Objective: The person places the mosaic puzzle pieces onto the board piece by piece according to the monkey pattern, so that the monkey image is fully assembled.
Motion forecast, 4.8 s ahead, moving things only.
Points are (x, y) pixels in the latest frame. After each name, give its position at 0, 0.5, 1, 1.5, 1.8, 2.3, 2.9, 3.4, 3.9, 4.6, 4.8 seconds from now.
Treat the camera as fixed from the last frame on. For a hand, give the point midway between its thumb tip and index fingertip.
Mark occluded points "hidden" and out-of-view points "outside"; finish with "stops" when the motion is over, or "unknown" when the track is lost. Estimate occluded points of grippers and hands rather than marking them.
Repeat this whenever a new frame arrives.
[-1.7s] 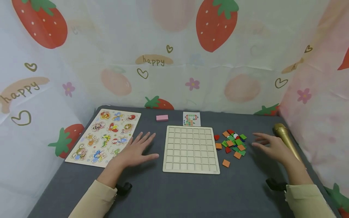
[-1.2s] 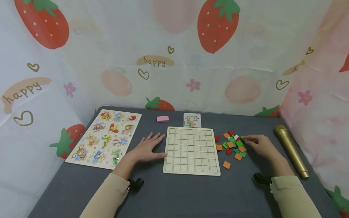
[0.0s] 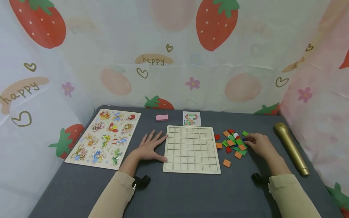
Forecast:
blue semicircle tile: (245, 139) (240, 137) (235, 135) (219, 137) (213, 142) (211, 142) stops
orange square tile: (219, 145) (219, 145) (219, 145) (219, 145) (219, 145) (219, 145) (219, 145) (220, 145) (222, 142) (207, 138) (206, 139)
right hand: (237, 139) (240, 137) (229, 135) (214, 136) (208, 138) (205, 139) (210, 137) (215, 143) (217, 140) (203, 135) (201, 136)

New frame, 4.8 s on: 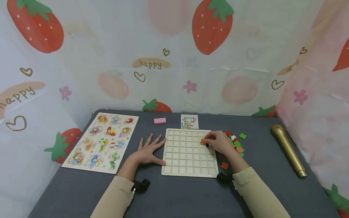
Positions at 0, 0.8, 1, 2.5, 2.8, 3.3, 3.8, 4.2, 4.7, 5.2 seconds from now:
orange square tile: (203, 142) (211, 142) (209, 142) (202, 144) stops
red quarter-circle tile: hidden hidden hidden hidden (228, 133) (229, 130) (221, 132) (211, 135) (203, 136) (202, 139)
right hand: (199, 138) (206, 137) (205, 137) (220, 129) (222, 131) (222, 126) (214, 129) (206, 131) (199, 132) (196, 135)

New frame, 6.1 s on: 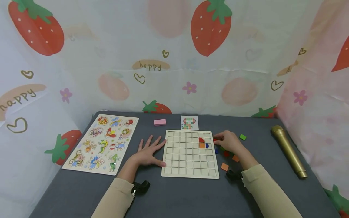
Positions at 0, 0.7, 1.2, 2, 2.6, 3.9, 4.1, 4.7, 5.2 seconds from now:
red quarter-circle tile: (215, 140) (216, 141) (206, 150) (202, 151) stops
dark green square tile: hidden hidden hidden hidden hidden hidden (231, 145) (208, 143) (197, 147)
right hand: (209, 137) (209, 139) (203, 144) (198, 147) (215, 145) (221, 144) (221, 145) (204, 140) (195, 144)

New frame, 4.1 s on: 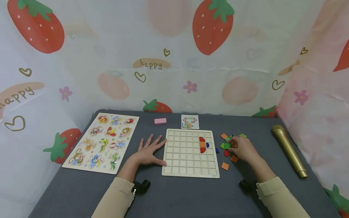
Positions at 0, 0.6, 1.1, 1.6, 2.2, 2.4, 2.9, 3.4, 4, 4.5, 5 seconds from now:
dark green square tile: (231, 144) (208, 143) (198, 146) (197, 150) stops
round white eye tile: (234, 138) (234, 138) (234, 138) (234, 138) (234, 138) (234, 139) (235, 139) (234, 139) (224, 138) (213, 141) (202, 143)
right hand: (222, 144) (205, 139) (195, 143) (193, 146) (207, 139) (215, 137) (226, 136) (227, 136) (217, 136) (207, 136) (197, 139)

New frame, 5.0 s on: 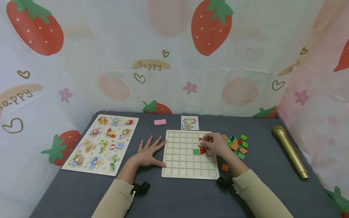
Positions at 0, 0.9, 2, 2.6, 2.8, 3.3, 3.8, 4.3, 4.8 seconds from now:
light green square tile: hidden hidden (223, 146) (223, 146) (221, 143) (207, 138) (197, 138) stops
right hand: (196, 140) (191, 142) (217, 143) (218, 144) (215, 141) (204, 135) (194, 134) (192, 137) (205, 132)

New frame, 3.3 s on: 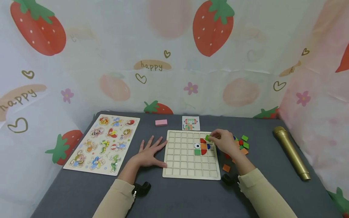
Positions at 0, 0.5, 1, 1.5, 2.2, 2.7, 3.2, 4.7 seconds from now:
light green square tile: (208, 138) (197, 138) stops
light green square tile: (245, 138) (245, 138) (245, 138) (245, 138) (245, 138) (244, 138) (237, 133) (195, 139)
right hand: (205, 136) (195, 134) (192, 137) (206, 133) (231, 131) (237, 136) (229, 133) (192, 135)

